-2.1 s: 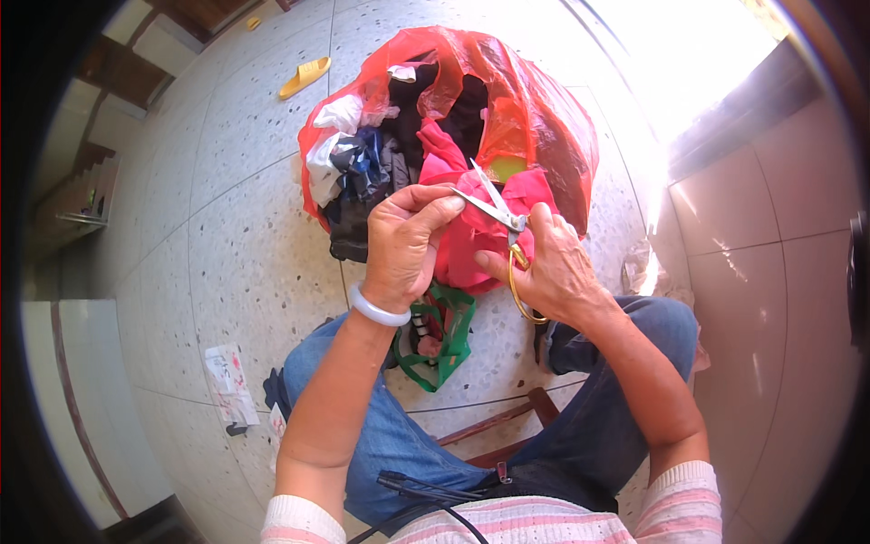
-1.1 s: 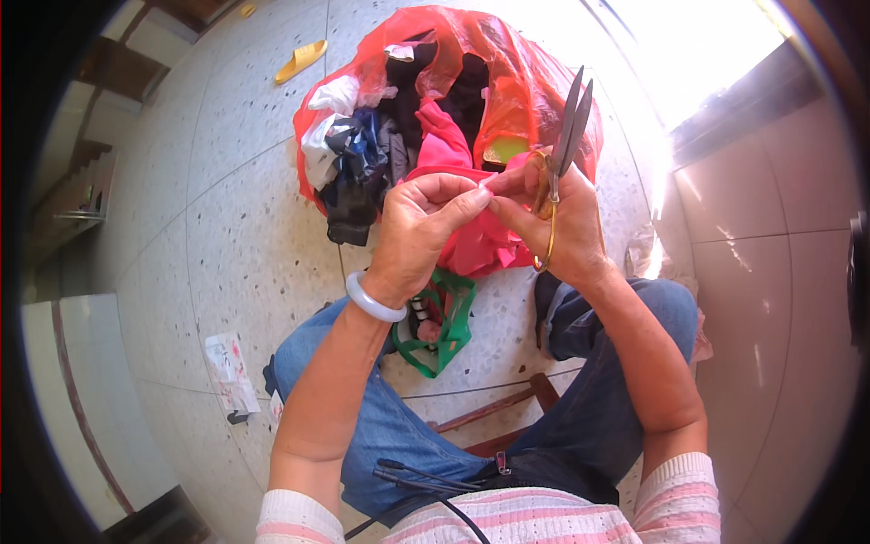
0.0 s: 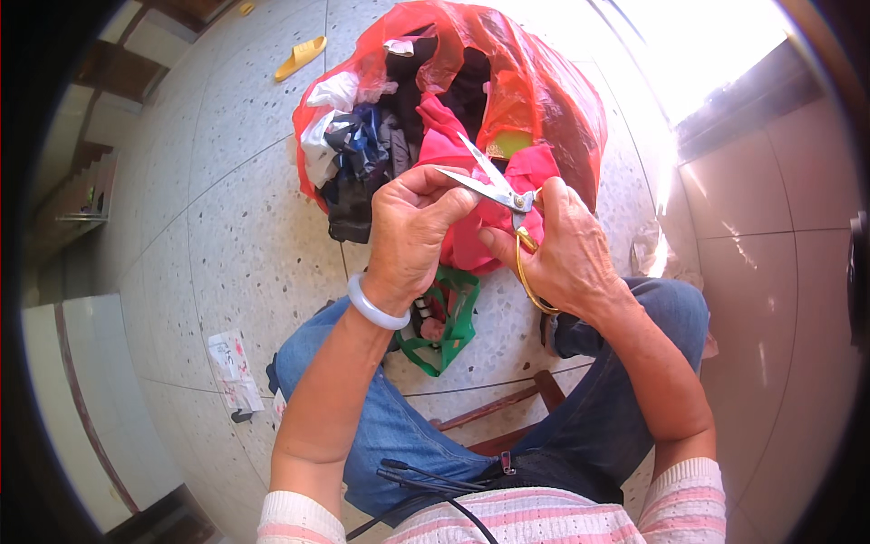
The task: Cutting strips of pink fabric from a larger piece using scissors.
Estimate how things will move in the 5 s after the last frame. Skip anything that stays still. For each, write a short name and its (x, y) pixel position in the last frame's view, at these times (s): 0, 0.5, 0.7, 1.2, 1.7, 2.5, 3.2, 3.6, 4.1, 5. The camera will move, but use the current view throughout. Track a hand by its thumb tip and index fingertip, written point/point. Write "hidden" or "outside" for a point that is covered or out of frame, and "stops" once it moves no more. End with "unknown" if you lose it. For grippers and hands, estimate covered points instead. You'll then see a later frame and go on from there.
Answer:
gold-handled scissors: (519, 204) (519, 208) (532, 211) (515, 199) (524, 206) (514, 199) (527, 215) (534, 218) (523, 227) (528, 229)
left hand: (469, 193)/(471, 176) (474, 192)/(473, 176) (470, 190)/(469, 175) (458, 182)/(453, 170) (468, 190)/(462, 174) (472, 186)/(460, 184) (446, 192)/(425, 184) (442, 176)/(419, 163) (447, 171)/(434, 140) (449, 174)/(445, 143)
right hand: (490, 238)/(544, 207) (484, 247)/(539, 208) (501, 241)/(550, 212) (480, 242)/(535, 214) (488, 253)/(543, 206) (481, 243)/(541, 199) (493, 256)/(548, 226) (497, 242)/(553, 239) (496, 261)/(554, 250) (501, 264)/(545, 236)

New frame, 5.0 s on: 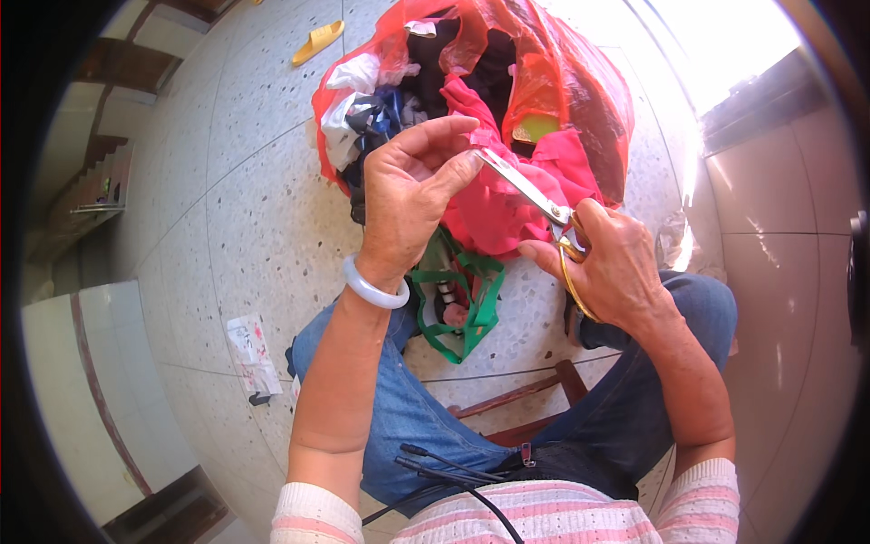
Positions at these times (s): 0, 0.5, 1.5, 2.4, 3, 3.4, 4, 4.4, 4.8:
gold-handled scissors: (560, 216) (559, 216) (562, 228) (563, 234) (558, 243) (558, 238) (552, 242) (548, 239) (548, 246)
left hand: (479, 157)/(474, 123) (481, 160)/(478, 135) (479, 169)/(480, 156) (482, 181)/(485, 172) (480, 189)/(481, 180) (478, 183)/(479, 176) (482, 183)/(479, 167) (482, 189)/(480, 173) (487, 191)/(485, 174)
right hand: (532, 252)/(576, 224) (532, 252)/(579, 230) (545, 238)/(583, 281) (543, 248)/(588, 279) (532, 254)/(584, 281) (534, 248)/(583, 282) (528, 253)/(574, 290) (535, 242)/(573, 291) (541, 243)/(579, 307)

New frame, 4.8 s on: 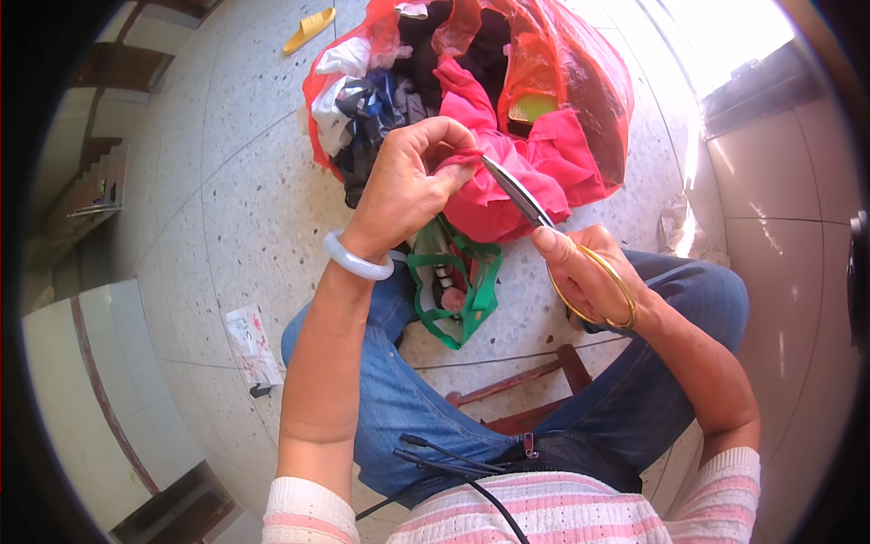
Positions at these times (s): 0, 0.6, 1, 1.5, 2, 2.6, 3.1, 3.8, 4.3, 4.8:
gold-handled scissors: (548, 226) (553, 222) (548, 226) (568, 221) (543, 190) (558, 200) (549, 212) (541, 207) (544, 213) (553, 164)
left hand: (482, 169)/(480, 152) (473, 157)/(480, 145) (481, 172)/(483, 162) (467, 151)/(474, 144) (491, 160)/(500, 148) (466, 138)/(464, 125) (460, 137)/(462, 126) (472, 140)/(474, 133) (442, 137)/(447, 137) (516, 322)/(520, 315)
right hand: (540, 222)/(581, 289) (559, 219)/(590, 286) (543, 227)/(592, 286) (537, 234)/(583, 261) (512, 224)/(568, 206) (525, 228)/(586, 224) (521, 230)/(572, 242) (532, 203)/(566, 268) (520, 216)/(558, 262) (519, 178)/(548, 197)

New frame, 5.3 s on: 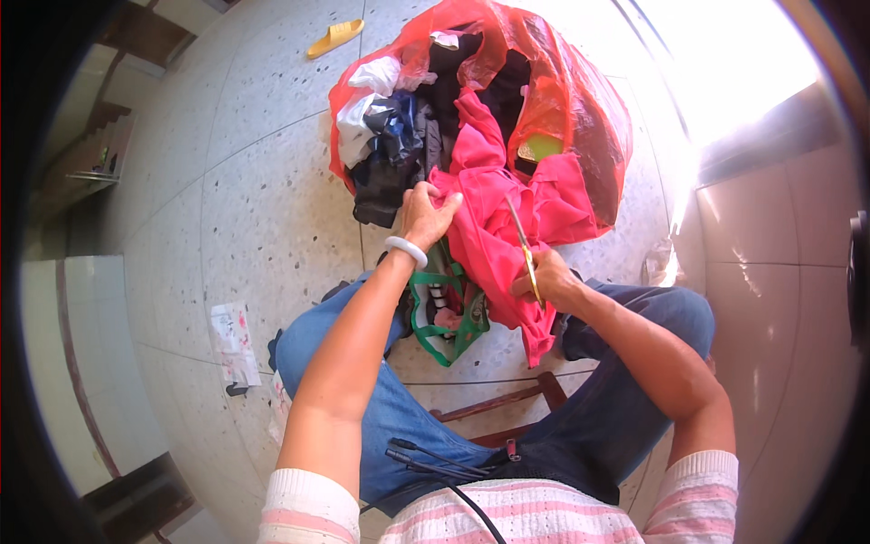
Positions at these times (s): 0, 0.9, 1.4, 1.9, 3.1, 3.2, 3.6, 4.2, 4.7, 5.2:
gold-handled scissors: (526, 249) (566, 195) (594, 184) (569, 162) (817, 369) (829, 378) (816, 349) (603, 257) (627, 156) (700, 167)
large piece of pink fabric: (496, 224) (504, 223) (512, 225) (514, 213) (391, 221) (441, 235) (430, 185) (425, 182) (416, 184) (463, 218)
narrow pink fabric strip: hidden hidden hidden hidden (699, 360) (708, 374) (690, 348) (576, 296) (559, 241) (668, 198)
left hand: (454, 197)/(431, 192) (517, 213)/(508, 219) (507, 195)/(509, 205) (499, 164)/(508, 165) (141, 192)/(133, 205) (207, 143)/(224, 152) (531, 286)/(537, 234) (531, 270)/(521, 251) (538, 260)/(510, 255) (442, 214)/(421, 269)
right hand: (509, 292)/(522, 281) (529, 228)/(547, 218) (546, 202)/(568, 201) (528, 185)/(543, 187) (803, 348)/(806, 358) (827, 367)/(826, 379) (800, 368)/(806, 373) (583, 299)/(611, 286) (587, 176)/(601, 181) (681, 154)/(685, 158)

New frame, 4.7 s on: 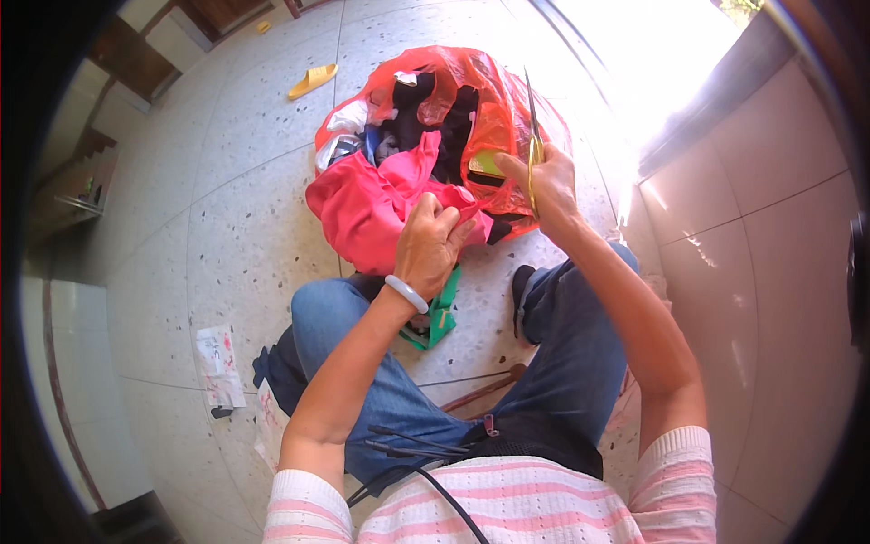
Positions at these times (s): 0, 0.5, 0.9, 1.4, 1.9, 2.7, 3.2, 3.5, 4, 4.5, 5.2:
gold-handled scissors: (536, 140) (615, 146) (582, 86) (521, 214) (508, 250) (277, 369) (271, 469) (257, 379) (542, 106) (521, 205) (485, 195)
large piece of pink fabric: (383, 207) (425, 230) (400, 194) (400, 194) (400, 194) (400, 194) (400, 194) (400, 194) (400, 194) (400, 194) (418, 205)
narrow pink fabric strip: (487, 204) (592, 178) (543, 164) (389, 258) (305, 323) (226, 482) outside outside (409, 542) hidden hidden
left hand: (476, 226)/(455, 226) (395, 180)/(384, 224) (505, 139)/(509, 158) (285, 247)/(288, 262) (142, 317)/(147, 330) (200, 483)/(209, 488) (327, 507)/(335, 513) (412, 529)/(419, 534) (312, 481)/(310, 476) (372, 217)/(368, 208) (470, 236)/(462, 234)
right hand: (506, 159)/(521, 164) (596, 139)/(601, 143) (543, 92)/(558, 107) (490, 245)/(515, 241) (490, 290)/(509, 276) (287, 409)/(301, 394) (290, 488)/(296, 479) (277, 397)/(293, 396) (541, 122)/(535, 123) (492, 218)/(500, 223) (459, 206)/(470, 215)

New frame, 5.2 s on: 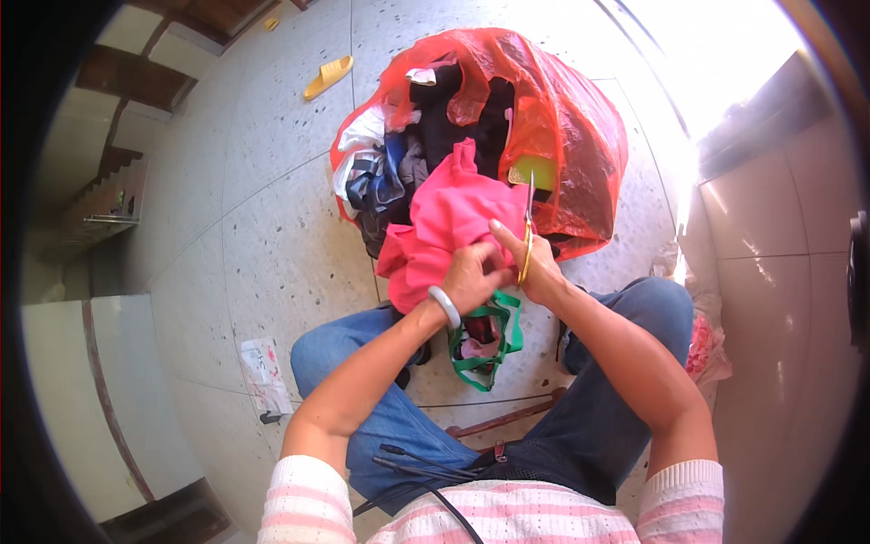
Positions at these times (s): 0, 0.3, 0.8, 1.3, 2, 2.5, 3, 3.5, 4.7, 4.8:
gold-handled scissors: (527, 226) (559, 201) (649, 156) (597, 146) hidden hidden hidden outside (519, 200) (523, 194)
large piece of pink fabric: (453, 224) (470, 233) (525, 213) (518, 186) (580, 31) outside (425, 23) (482, 108) (486, 191) (486, 190)
left hand: (509, 276)/(500, 273) (405, 237)/(409, 222) (448, 221)/(456, 216) (466, 145)/(480, 131) (499, 223)/(522, 200) (431, 181)/(405, 117) (378, 194)/(281, 169) (423, 145)/(386, 122) (420, 164)/(434, 158) (420, 164)/(435, 160)
right hand: (497, 239)/(510, 250) (523, 218)/(526, 210) (607, 167)/(618, 160) (542, 169)/(551, 152) unknown

